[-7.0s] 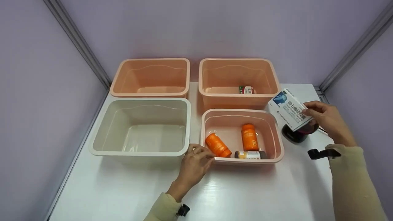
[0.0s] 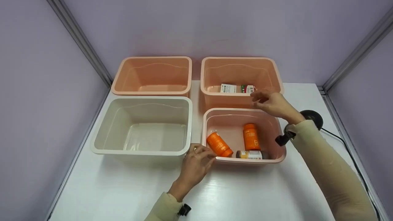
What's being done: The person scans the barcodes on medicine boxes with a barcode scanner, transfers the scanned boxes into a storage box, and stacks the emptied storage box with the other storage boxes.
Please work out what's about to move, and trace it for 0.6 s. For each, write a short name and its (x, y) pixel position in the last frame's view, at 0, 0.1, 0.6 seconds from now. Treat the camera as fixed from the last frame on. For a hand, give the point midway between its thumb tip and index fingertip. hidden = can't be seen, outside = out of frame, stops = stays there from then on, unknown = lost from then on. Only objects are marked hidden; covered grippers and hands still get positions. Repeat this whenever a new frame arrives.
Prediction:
right hand: (252, 101) (251, 103) (250, 114)

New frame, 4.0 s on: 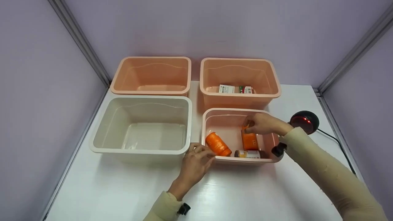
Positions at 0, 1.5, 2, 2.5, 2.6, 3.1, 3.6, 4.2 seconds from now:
orange medicine bottle: (250, 138) (248, 137) (245, 137) (245, 137) (245, 137) (241, 136) stops

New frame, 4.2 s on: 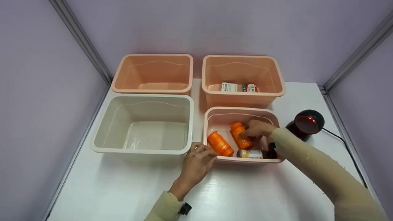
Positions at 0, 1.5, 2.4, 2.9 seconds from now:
orange medicine bottle: (241, 136) (242, 134) (245, 129) (250, 124)
right hand: (240, 133) (239, 127) (241, 122) (247, 116)

